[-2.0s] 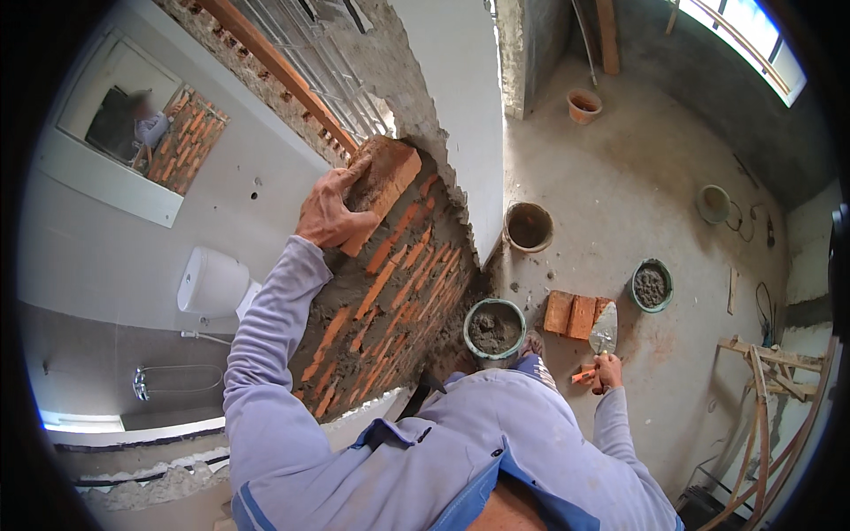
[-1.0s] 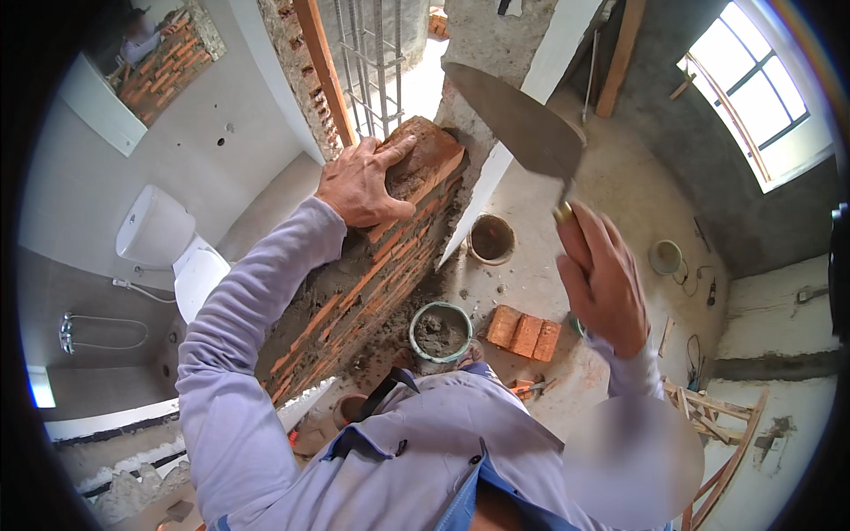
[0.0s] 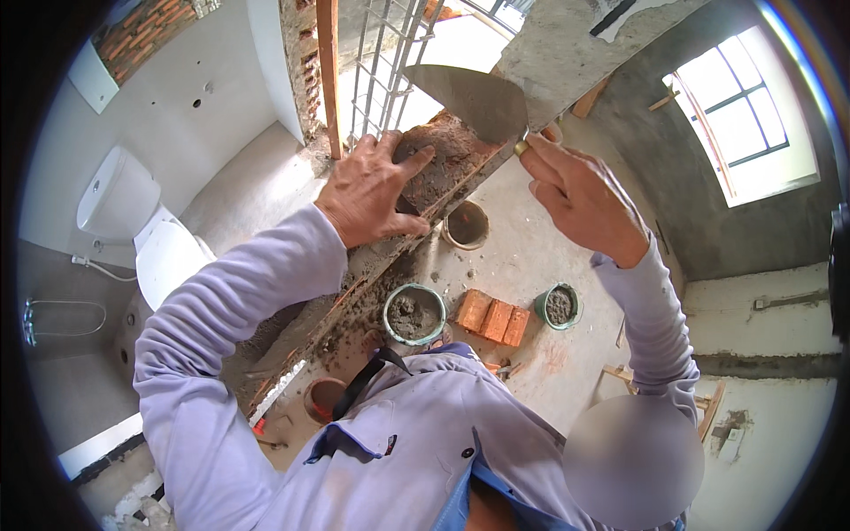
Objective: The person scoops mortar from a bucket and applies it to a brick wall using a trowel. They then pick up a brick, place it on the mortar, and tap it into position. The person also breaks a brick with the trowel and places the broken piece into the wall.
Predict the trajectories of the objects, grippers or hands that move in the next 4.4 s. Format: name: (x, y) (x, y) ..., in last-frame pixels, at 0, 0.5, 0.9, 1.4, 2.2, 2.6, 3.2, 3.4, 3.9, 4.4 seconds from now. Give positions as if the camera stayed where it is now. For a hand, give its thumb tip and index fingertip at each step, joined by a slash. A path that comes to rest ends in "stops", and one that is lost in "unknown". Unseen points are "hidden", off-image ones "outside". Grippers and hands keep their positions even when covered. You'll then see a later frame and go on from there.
steel trowel with wooden handle: (489, 108) (465, 117) (470, 131) (471, 120) (484, 118) (483, 119) (506, 104) (564, 132) (549, 358) (468, 397)
left hand: (420, 221)/(422, 153) (395, 182)/(402, 171) (398, 186)/(403, 174) (403, 195)/(405, 180) (403, 189)/(401, 184) (400, 187)/(406, 178) (382, 178)/(395, 168) (377, 197)/(399, 174) (470, 332)/(466, 325) (470, 322)/(463, 300)
right hand: (544, 177)/(538, 155) (521, 211)/(516, 167) (523, 222)/(519, 174) (534, 217)/(531, 162) (534, 214)/(528, 165) (541, 207)/(532, 159) (567, 193)/(564, 154) (606, 250)/(607, 210) (528, 374)/(529, 375) (463, 420)/(464, 421)

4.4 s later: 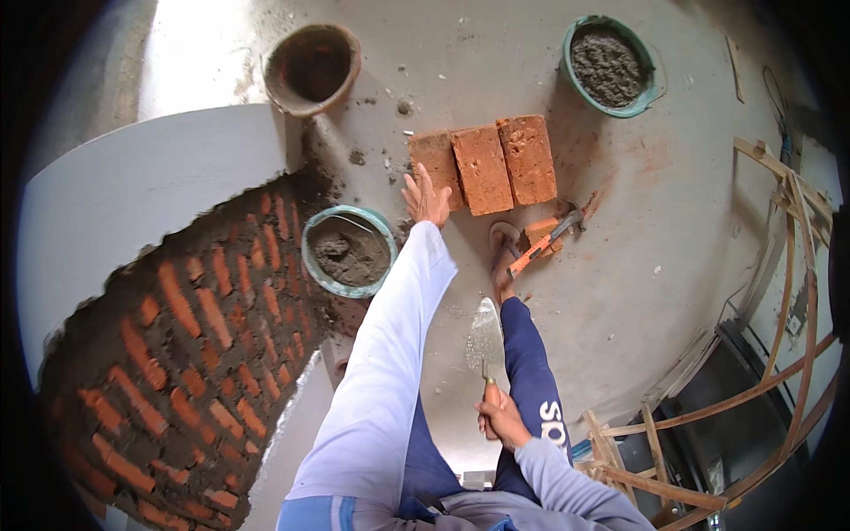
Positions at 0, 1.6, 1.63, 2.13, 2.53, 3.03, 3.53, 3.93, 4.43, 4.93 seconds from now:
steel trowel with wooden handle: (485, 349) (530, 274) (536, 264) (492, 252) (454, 278) (492, 297) (450, 290) (449, 306) (378, 310) hidden
orange clay brick: (433, 167) outside outside hidden outside (129, 517) (123, 506) (120, 507) (119, 504) (126, 512)
left hand: (448, 194)/(413, 166) outside/(139, 478) outside/(130, 516) unknown
right hand: (474, 405)/(481, 400) (545, 344)/(548, 330) (555, 333)/(559, 322) (499, 312)/(510, 308) (456, 329)/(466, 327) (502, 317)/(496, 338) (469, 328)/(482, 334) (472, 352)/(485, 348) (421, 364)/(439, 353) unknown

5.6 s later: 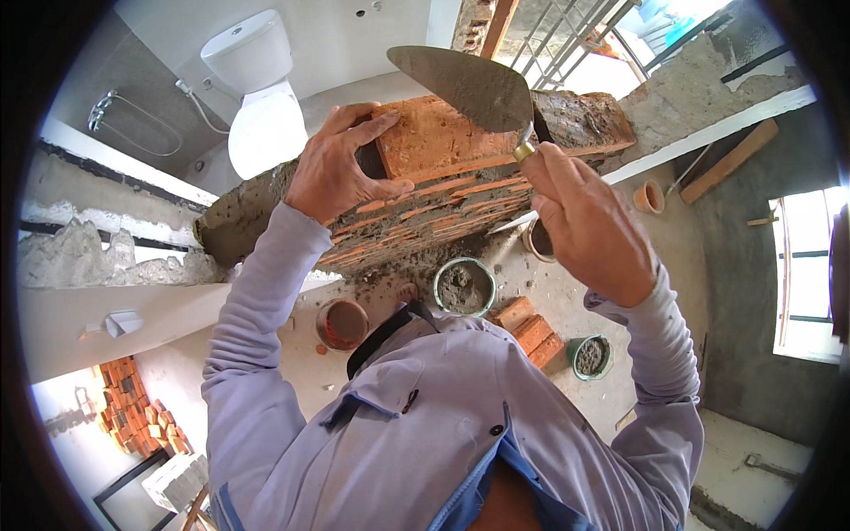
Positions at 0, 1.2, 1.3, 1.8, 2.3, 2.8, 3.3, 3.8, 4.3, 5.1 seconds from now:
steel trowel with wooden handle: (483, 96) (491, 72) (524, 56) (527, 91) (491, 120) (485, 70) (384, 15) (579, 314) (479, 386) (474, 401)
left hand: (408, 192)/(393, 116) (410, 201)/(399, 141) (412, 204)/(401, 144) (413, 202)/(400, 149) (407, 207)/(405, 170) (407, 199)/(401, 157) (406, 194)/(401, 146) (473, 314)/(469, 303) (511, 344)/(516, 328) (507, 315)/(493, 313)
right hand: (554, 192)/(557, 141) (543, 194)/(545, 122) (551, 194)/(556, 119) (560, 219)/(557, 151) (534, 233)/(535, 164) (571, 106)/(544, 80) (547, 72)/(510, 25) (551, 357)/(554, 362) (462, 410)/(460, 414) (475, 426)/(469, 430)

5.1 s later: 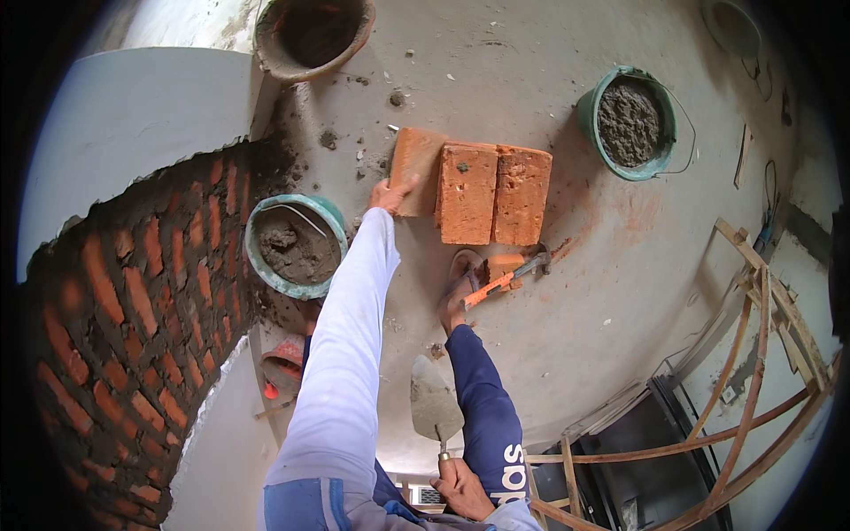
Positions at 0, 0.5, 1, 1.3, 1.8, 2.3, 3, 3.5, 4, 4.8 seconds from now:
steel trowel with wooden handle: (436, 409) (525, 380) hidden hidden hidden hidden hidden hidden hidden hidden
mottled orange clay brick: (417, 171) (350, 357) hidden hidden hidden hidden hidden hidden hidden hidden
left hand: (413, 180)/(404, 186) (341, 406)/(349, 363) unknown
right hand: (434, 481)/(444, 468) (444, 498)/(479, 434) unknown

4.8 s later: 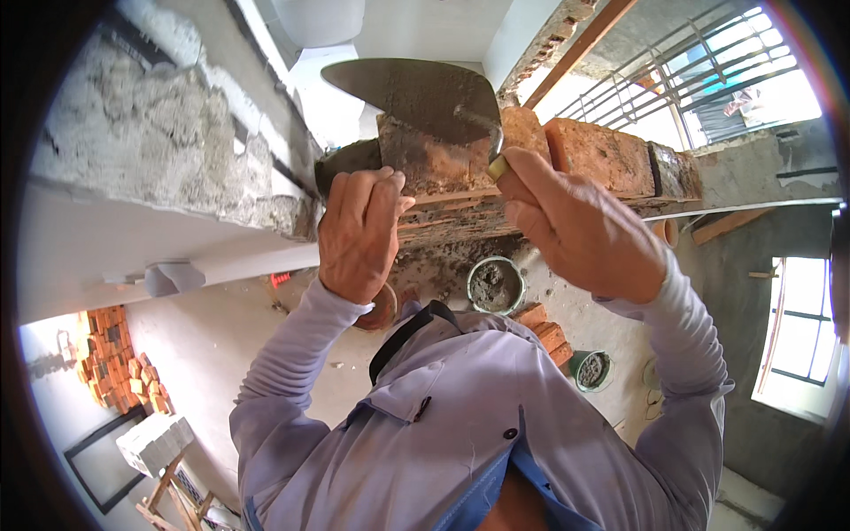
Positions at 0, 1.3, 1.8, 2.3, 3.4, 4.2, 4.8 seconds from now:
steel trowel with wooden handle: (442, 104) (534, 58) (521, 78) (574, 99) (513, 296) (495, 301) (645, 241)
left hand: (404, 200)/(399, 176) (422, 210)/(413, 168) (425, 212)/(408, 169) (414, 208)/(403, 165) (400, 391)/(398, 363) (401, 387)/(398, 362) (363, 346)/(311, 310)
right hand: (522, 201)/(529, 189) (593, 204)/(594, 145) (586, 221)/(591, 152) (630, 243)/(637, 227) (512, 316)/(513, 318) (490, 332)/(492, 334) (669, 309)/(680, 301)

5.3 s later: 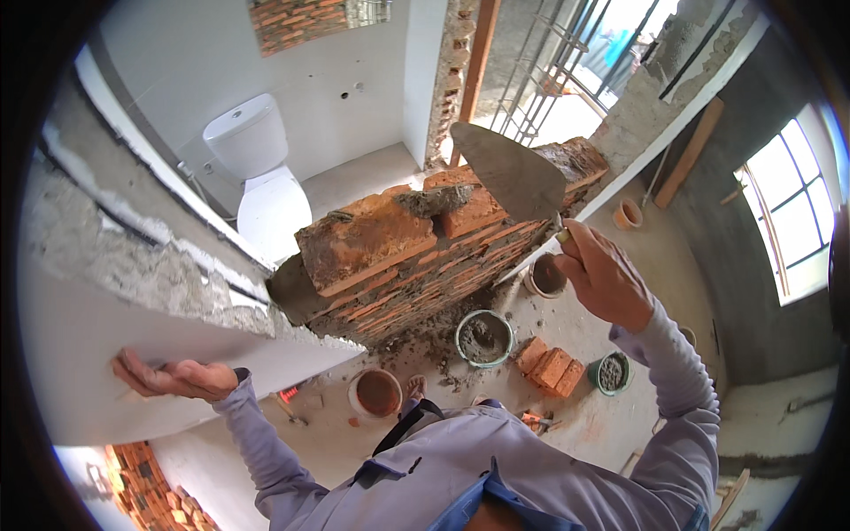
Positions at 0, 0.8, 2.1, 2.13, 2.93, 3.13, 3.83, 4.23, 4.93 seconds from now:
steel trowel with wooden handle: (523, 183) (431, 266) (437, 232) (447, 228) (497, 128) (414, 162) (586, 319) (503, 338) (479, 347)
left hand: (178, 367)/(122, 342) (194, 354)/(137, 335) (194, 345)/(136, 340) (193, 346)/(135, 340) (208, 366)/(142, 355) (376, 311)/(365, 266) (439, 377)/(440, 359) (431, 466)/(420, 434) (427, 466)/(421, 437)
right hand: (570, 257)/(567, 222) (509, 294)/(505, 298) (503, 262)/(508, 262) (504, 259)/(508, 258) (571, 151)/(555, 133) (478, 148)/(463, 149) (610, 354)/(611, 348) (511, 355)/(511, 356) (482, 368)/(483, 370)

